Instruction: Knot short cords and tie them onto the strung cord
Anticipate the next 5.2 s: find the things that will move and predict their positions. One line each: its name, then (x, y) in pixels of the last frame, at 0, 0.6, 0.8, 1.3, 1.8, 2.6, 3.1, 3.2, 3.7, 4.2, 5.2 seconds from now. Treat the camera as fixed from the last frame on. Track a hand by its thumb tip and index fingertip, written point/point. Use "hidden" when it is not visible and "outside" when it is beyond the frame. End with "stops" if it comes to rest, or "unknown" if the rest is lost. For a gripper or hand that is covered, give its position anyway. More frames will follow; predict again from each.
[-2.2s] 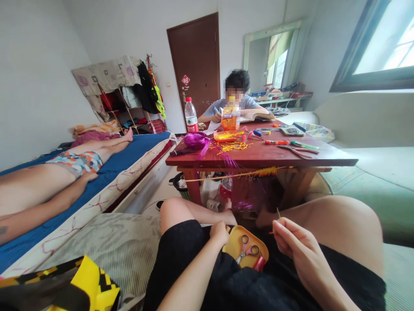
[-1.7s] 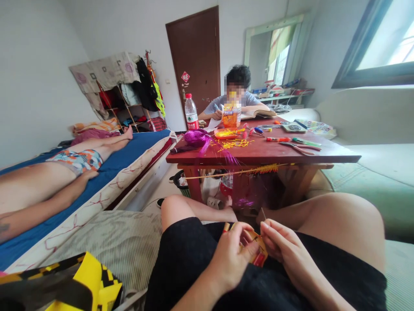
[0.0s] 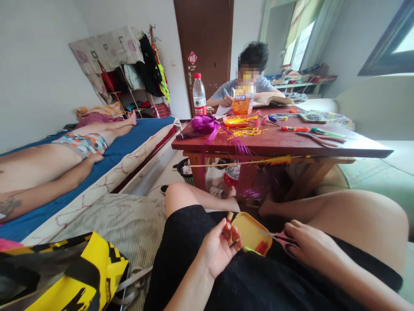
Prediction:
pink-handled scissors: (282, 239) (266, 248) (260, 251) (261, 250) (262, 248) (256, 241) (269, 237) (277, 226) (251, 230) (251, 234) (251, 234)
red lighter: (261, 248) (261, 248) (261, 248) (261, 248) (261, 248) (261, 248) (261, 248) (261, 248) (261, 248) (261, 243) (260, 232)
short yellow cord: (231, 236) (237, 240) (236, 240) (236, 240) (236, 239) (233, 230) (232, 226) (227, 222) (233, 227) (231, 230) (241, 249)
left hand: (225, 219)/(227, 228) (237, 225)/(236, 237) stops

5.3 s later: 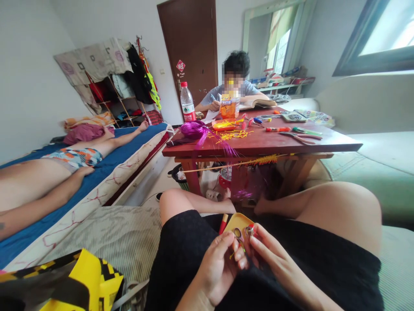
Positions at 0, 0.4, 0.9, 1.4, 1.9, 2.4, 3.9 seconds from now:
red lighter: (252, 236) (250, 241) (249, 248) (250, 248) (249, 248) (249, 247) (260, 226)
short yellow cord: (233, 252) (235, 256) (238, 258) (238, 259) (238, 258) (239, 257) (237, 262)
left hand: (234, 233)/(235, 250) (239, 236)/(239, 254) (242, 239)/(241, 257) (242, 239)/(242, 256) (243, 239)/(243, 257) (241, 238)/(242, 256) (237, 238)/(239, 260)
right hand: (253, 241)/(245, 237) (247, 230)/(247, 263) (249, 234)/(248, 255) (249, 234)/(249, 257) (248, 234)/(248, 253) (248, 233)/(249, 257) (263, 229)/(256, 231)

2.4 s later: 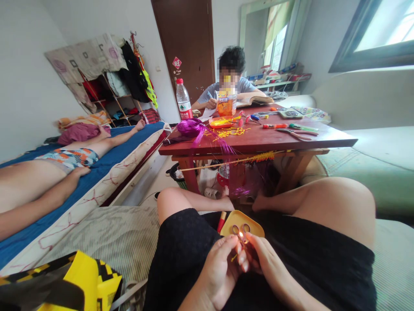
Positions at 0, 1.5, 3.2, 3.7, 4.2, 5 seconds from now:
red lighter: (246, 244) (258, 224) hidden hidden hidden (259, 239)
short yellow cord: (235, 255) (234, 259) (224, 229) hidden hidden hidden
left hand: (238, 235)/(239, 254) (234, 236)/(235, 258) (220, 217)/(220, 222) unknown
right hand: (245, 230)/(246, 254) (260, 226)/(254, 228) (238, 231)/(239, 237) (236, 239)/(235, 242) (236, 241)/(237, 247) (241, 255)/(235, 255)

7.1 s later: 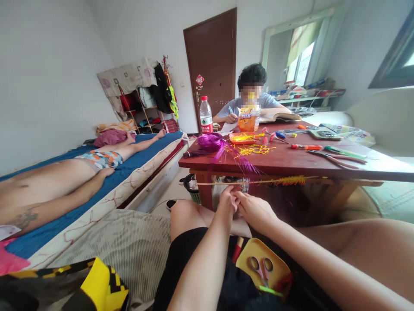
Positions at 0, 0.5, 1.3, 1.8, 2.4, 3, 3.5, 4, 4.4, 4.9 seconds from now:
right hand: (239, 203)/(234, 198) (243, 193)/(245, 191) (259, 194)/(261, 195) (248, 191)/(252, 190) (236, 178)/(236, 176) (251, 189)/(252, 184) (255, 190)/(254, 186) (240, 188)/(236, 186) (261, 191)/(257, 186) (234, 178)/(229, 180)

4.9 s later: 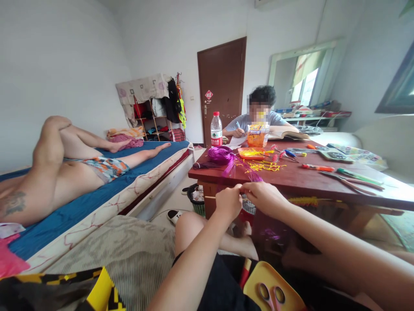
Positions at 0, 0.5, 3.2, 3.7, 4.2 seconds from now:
short yellow cord: hidden hidden hidden (287, 303) outside
left hand: (239, 196)/(243, 188) (234, 195)/(235, 188) (220, 165)/(219, 164) (235, 172)/(235, 179) outside/(276, 308)
right hand: (247, 193)/(241, 195) (231, 169)/(233, 168) unknown

